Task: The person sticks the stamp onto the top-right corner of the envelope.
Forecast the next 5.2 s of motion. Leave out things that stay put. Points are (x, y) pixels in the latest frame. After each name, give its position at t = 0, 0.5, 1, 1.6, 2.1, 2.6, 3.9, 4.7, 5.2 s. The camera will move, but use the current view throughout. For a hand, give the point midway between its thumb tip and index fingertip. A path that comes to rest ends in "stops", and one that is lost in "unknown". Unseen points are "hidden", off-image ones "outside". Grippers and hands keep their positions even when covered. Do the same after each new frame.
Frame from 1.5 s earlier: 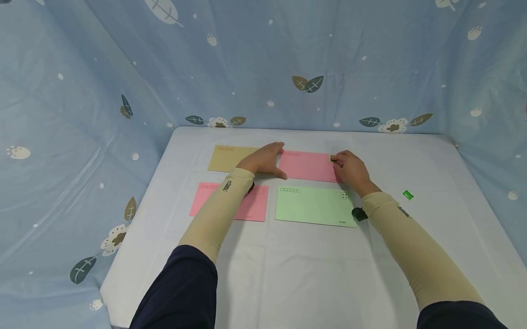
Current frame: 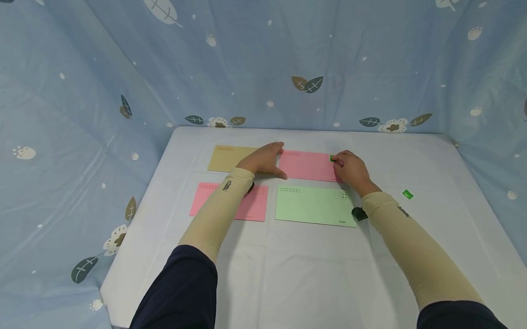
right hand: (334, 162) (334, 162) (334, 162) (335, 162) (335, 162) (336, 161) (349, 162) (360, 165) (368, 170)

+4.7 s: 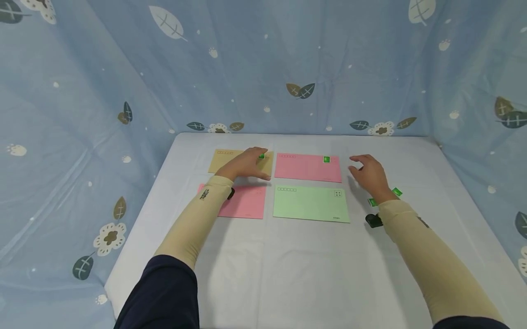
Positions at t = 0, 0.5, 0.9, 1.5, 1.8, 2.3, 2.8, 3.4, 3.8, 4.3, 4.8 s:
right hand: (351, 163) (359, 167) (365, 171) (373, 177) (375, 180) (378, 185) (379, 190) (381, 197) (379, 199) stops

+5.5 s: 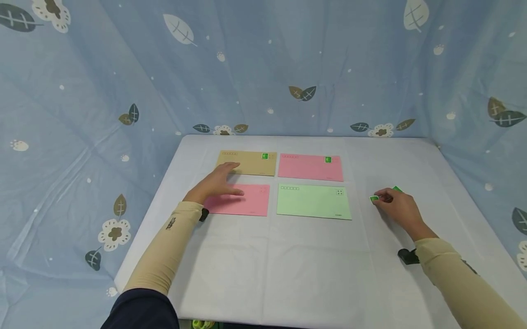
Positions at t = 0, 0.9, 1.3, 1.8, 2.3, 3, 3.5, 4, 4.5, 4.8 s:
green postage stamp: (375, 198) (376, 196) (376, 195) (376, 195) (377, 195) (377, 194) (376, 193) (373, 191) (370, 189) (368, 188)
right hand: (377, 200) (379, 195) (380, 193) (379, 194) (380, 193) (381, 191) (380, 190) (377, 188) (375, 187) (372, 187)

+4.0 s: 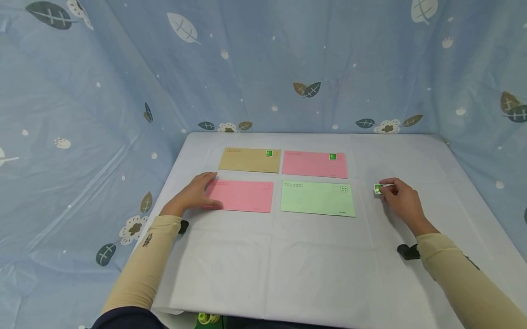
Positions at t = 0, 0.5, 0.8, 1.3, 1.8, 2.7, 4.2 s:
green postage stamp: (378, 189) (375, 187) (373, 186) (370, 185) (368, 184) (359, 183) (341, 180)
right hand: (382, 186) (380, 185) (377, 184) (374, 184) (372, 182) (362, 180) (344, 176)

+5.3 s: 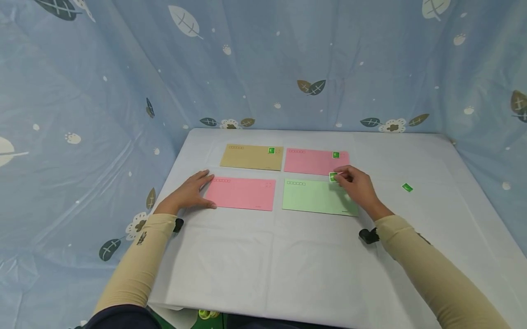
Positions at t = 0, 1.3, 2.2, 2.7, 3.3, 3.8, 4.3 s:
green postage stamp: (333, 177) (315, 174) (303, 175) (297, 176) (289, 179) (283, 180) (277, 180)
right hand: (335, 174) (316, 172) (303, 173) (297, 174) (288, 177) (282, 177) (276, 179)

